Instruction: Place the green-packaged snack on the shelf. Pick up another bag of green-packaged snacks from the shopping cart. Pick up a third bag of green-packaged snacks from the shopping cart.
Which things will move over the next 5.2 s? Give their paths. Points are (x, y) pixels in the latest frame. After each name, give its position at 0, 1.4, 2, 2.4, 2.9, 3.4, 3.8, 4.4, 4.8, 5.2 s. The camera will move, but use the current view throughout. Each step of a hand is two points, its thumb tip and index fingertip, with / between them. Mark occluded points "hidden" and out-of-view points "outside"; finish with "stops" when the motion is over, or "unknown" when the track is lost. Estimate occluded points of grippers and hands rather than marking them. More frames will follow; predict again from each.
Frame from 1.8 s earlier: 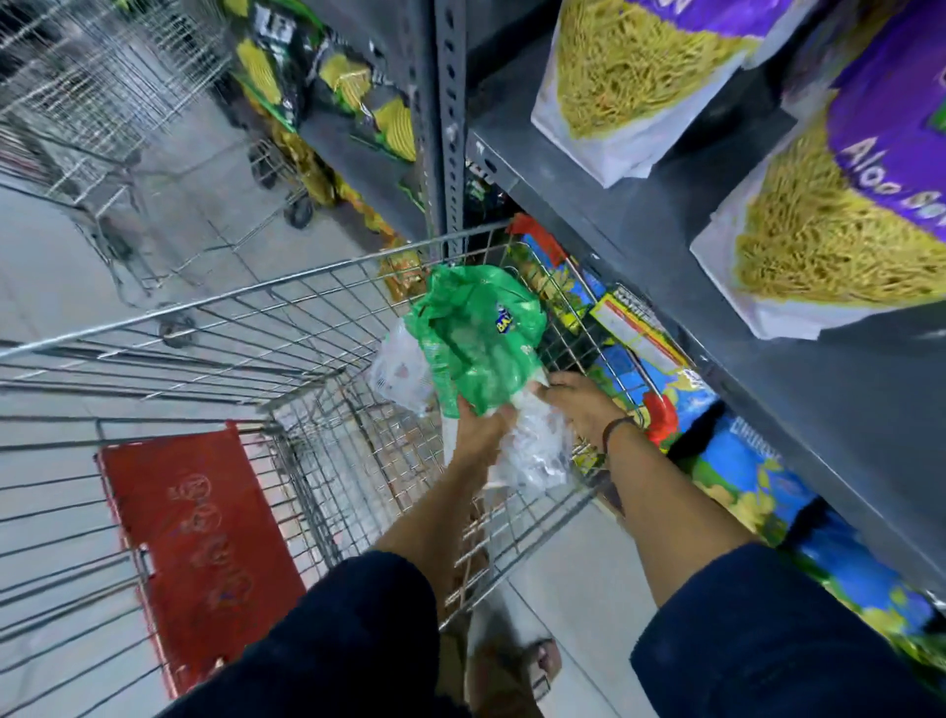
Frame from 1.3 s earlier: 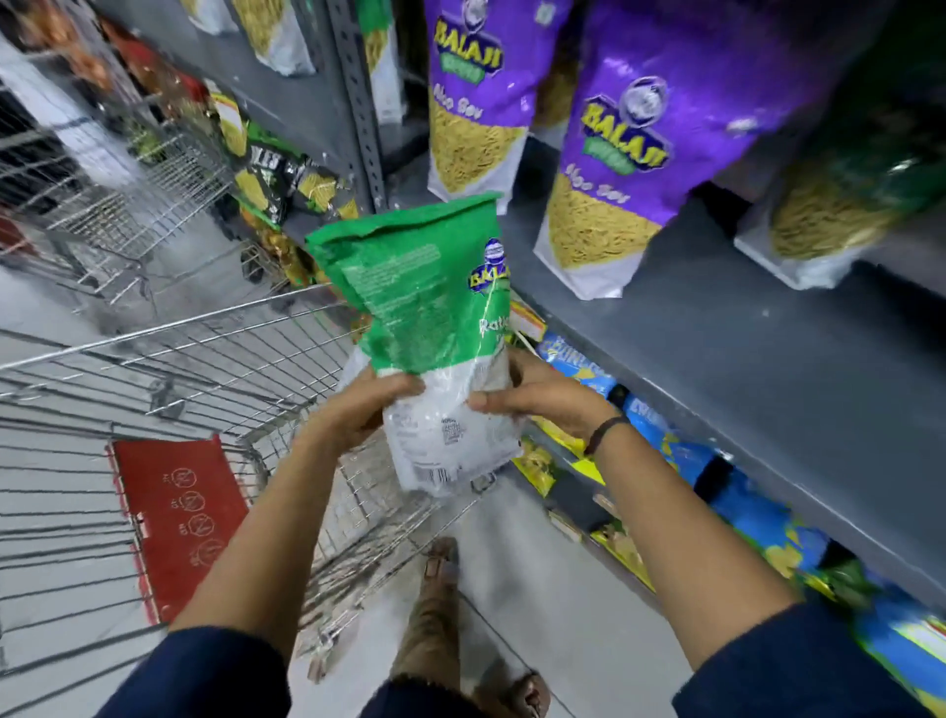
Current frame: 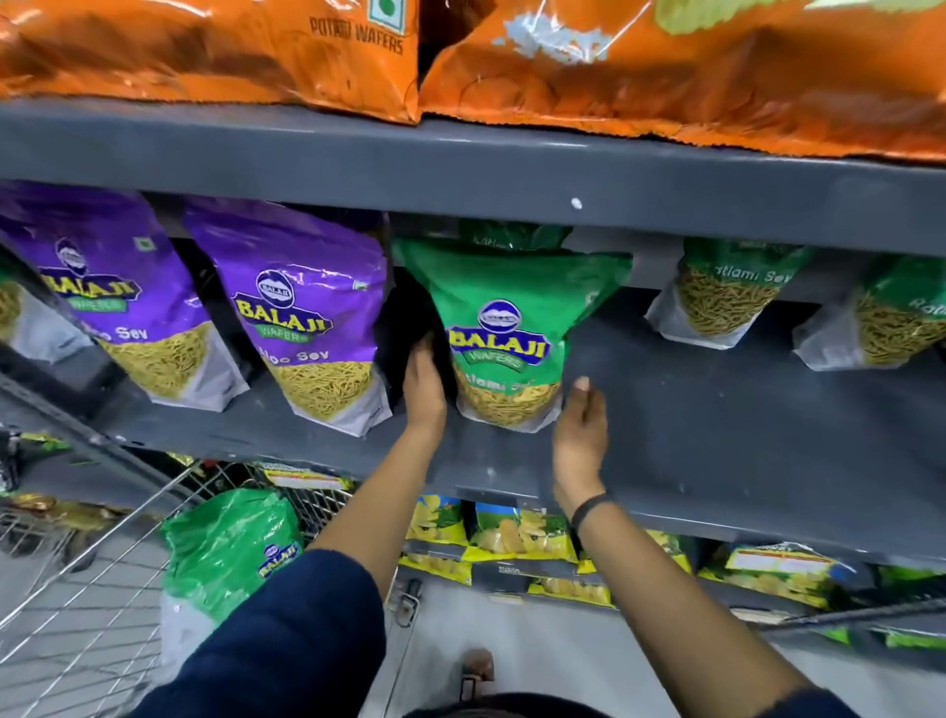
green Balaji Ratlami Sev bag: (225, 570) (224, 591) (198, 594) (219, 568) (764, 466) (802, 351) (779, 346) stops
green Balaji Ratlami Sev bag: (203, 596) (203, 596) (203, 596) (203, 596) (203, 596) (203, 596) (203, 596) (203, 596) (203, 596) (235, 554)
left hand: (428, 347)/(447, 342) (225, 643)/(228, 647) (192, 629)/(190, 624) (170, 606)/(155, 621) (665, 449)/(644, 467) (723, 326)/(746, 328) (682, 339)/(678, 333) (542, 407)/(565, 403) (217, 552)/(254, 536) (160, 595)/(156, 603)
right hand: (582, 382)/(565, 387) (269, 567)/(287, 551) (277, 564)/(276, 557) (291, 564)/(313, 497) (776, 441)/(841, 489) (824, 399)/(825, 387) (825, 401)/(802, 391) (707, 431)/(707, 425) (385, 478)/(380, 473) (244, 528)/(239, 535)

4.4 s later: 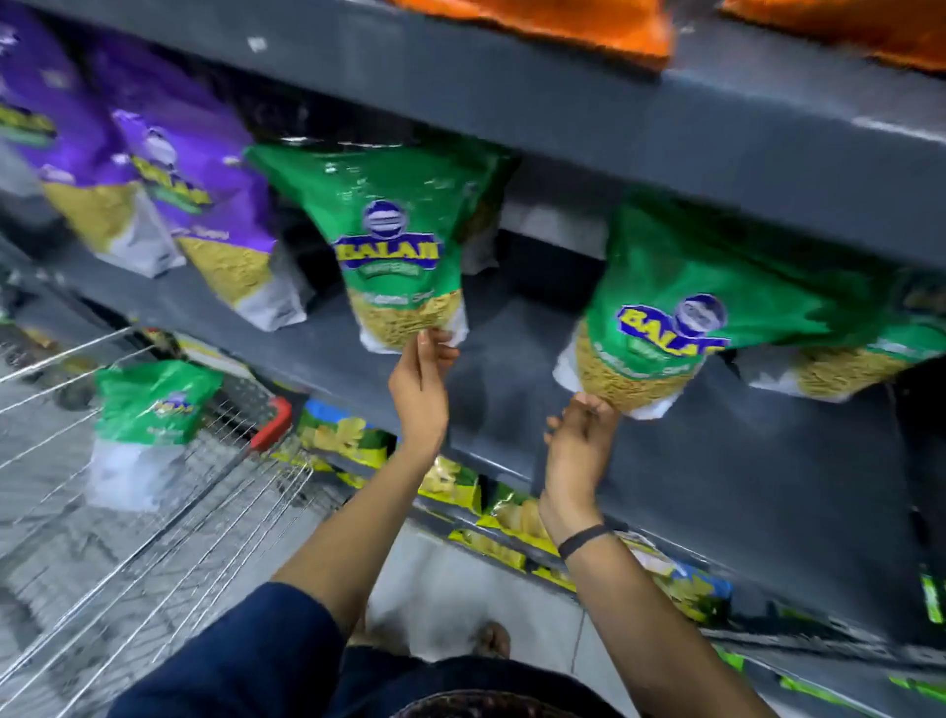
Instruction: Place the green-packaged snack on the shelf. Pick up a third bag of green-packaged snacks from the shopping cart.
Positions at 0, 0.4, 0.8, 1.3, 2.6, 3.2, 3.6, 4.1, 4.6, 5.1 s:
green Balaji Ratlami Sev bag: (673, 318) (673, 318) (673, 318) (673, 318) (673, 318) (673, 318) (673, 318) (673, 318) (655, 327) (626, 364)
green Balaji Ratlami Sev bag: (145, 432) (145, 432) (175, 424) (165, 454) (890, 492) (919, 438) (928, 447) outside stops
left hand: (417, 339)/(446, 341) (92, 395)/(134, 393) (84, 436)/(83, 443) (95, 473)/(92, 469) (744, 412)/(744, 437) (802, 369)/(777, 377) (823, 407)/(827, 397) (735, 439)/(733, 424) (581, 315)/(629, 310) (508, 371)/(540, 364)
right hand: (577, 404)/(578, 397) (263, 372)/(262, 366) (165, 397)/(157, 401) (135, 436)/(150, 435) outside (939, 525)/(915, 497) outside outside/(937, 534) (672, 374)/(686, 351) (675, 443)/(670, 442)

